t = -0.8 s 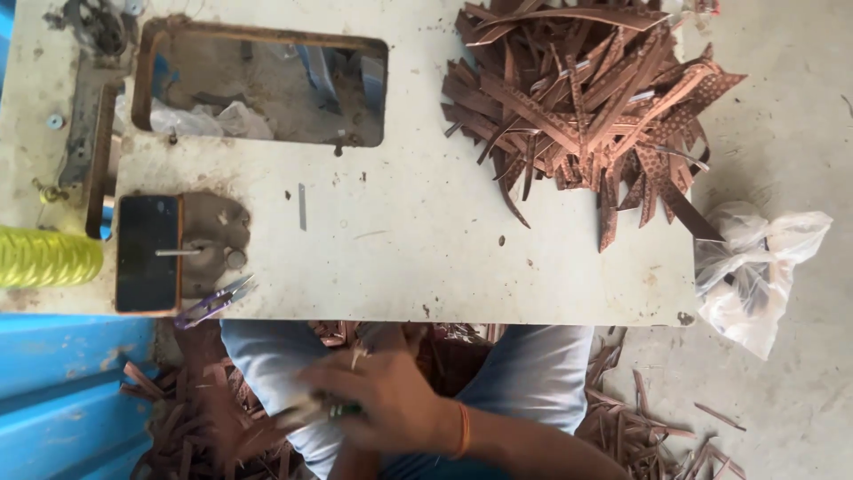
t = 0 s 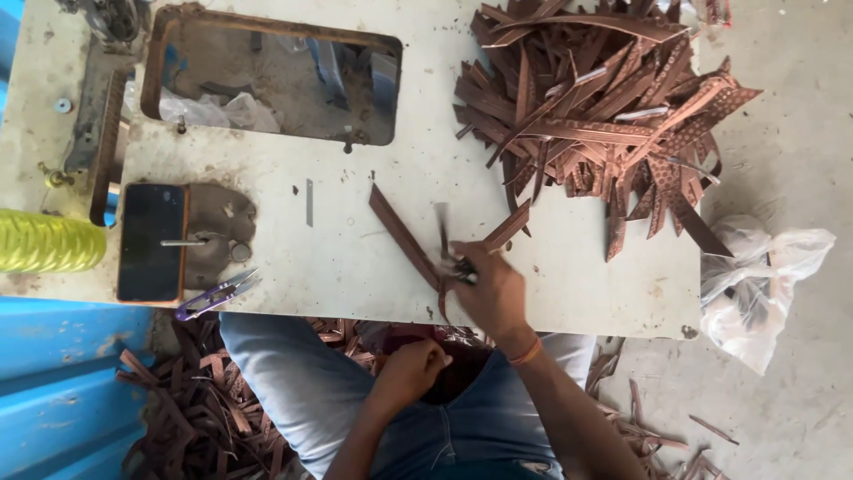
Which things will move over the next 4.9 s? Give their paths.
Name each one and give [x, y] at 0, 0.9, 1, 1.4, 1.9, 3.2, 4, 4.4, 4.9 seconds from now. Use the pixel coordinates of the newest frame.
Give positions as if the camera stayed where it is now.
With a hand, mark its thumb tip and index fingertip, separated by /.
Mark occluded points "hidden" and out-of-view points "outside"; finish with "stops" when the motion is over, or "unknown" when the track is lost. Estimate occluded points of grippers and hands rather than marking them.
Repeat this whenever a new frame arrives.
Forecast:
brown leather strap piece: [433, 267] [440, 252] [440, 252] [435, 245] [445, 246] stops
dark green thread snips: [461, 269] [487, 265] [489, 264] [488, 263] [476, 277] [456, 279] stops
left hand: [449, 359]/[440, 360] [443, 283]/[435, 258] [443, 286]/[435, 261] [436, 277]/[429, 259] [427, 268]/[426, 268] [424, 270]/[425, 268] stops
right hand: [454, 267]/[456, 248] [480, 269]/[483, 252] [484, 263]/[487, 236] [468, 267]/[479, 258] [453, 283]/[465, 255] [459, 283]/[457, 272] stops

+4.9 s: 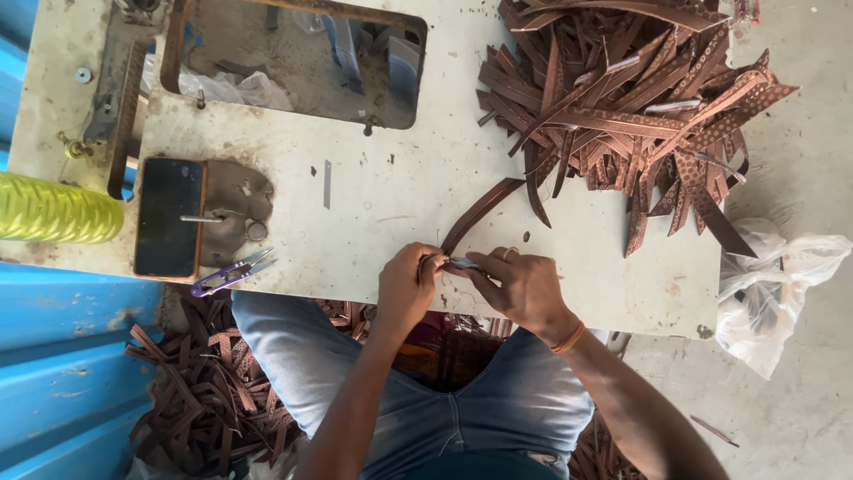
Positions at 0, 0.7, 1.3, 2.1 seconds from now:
dark green thread snips: [465, 264] [461, 265] [463, 268] [491, 266]
left hand: [433, 258]/[438, 255] [441, 261]/[440, 259] [434, 261]/[439, 258] [463, 267]/[454, 259]
right hand: [471, 270]/[471, 260] [464, 271]/[467, 261] [467, 274]/[473, 268] [473, 277]/[488, 256]

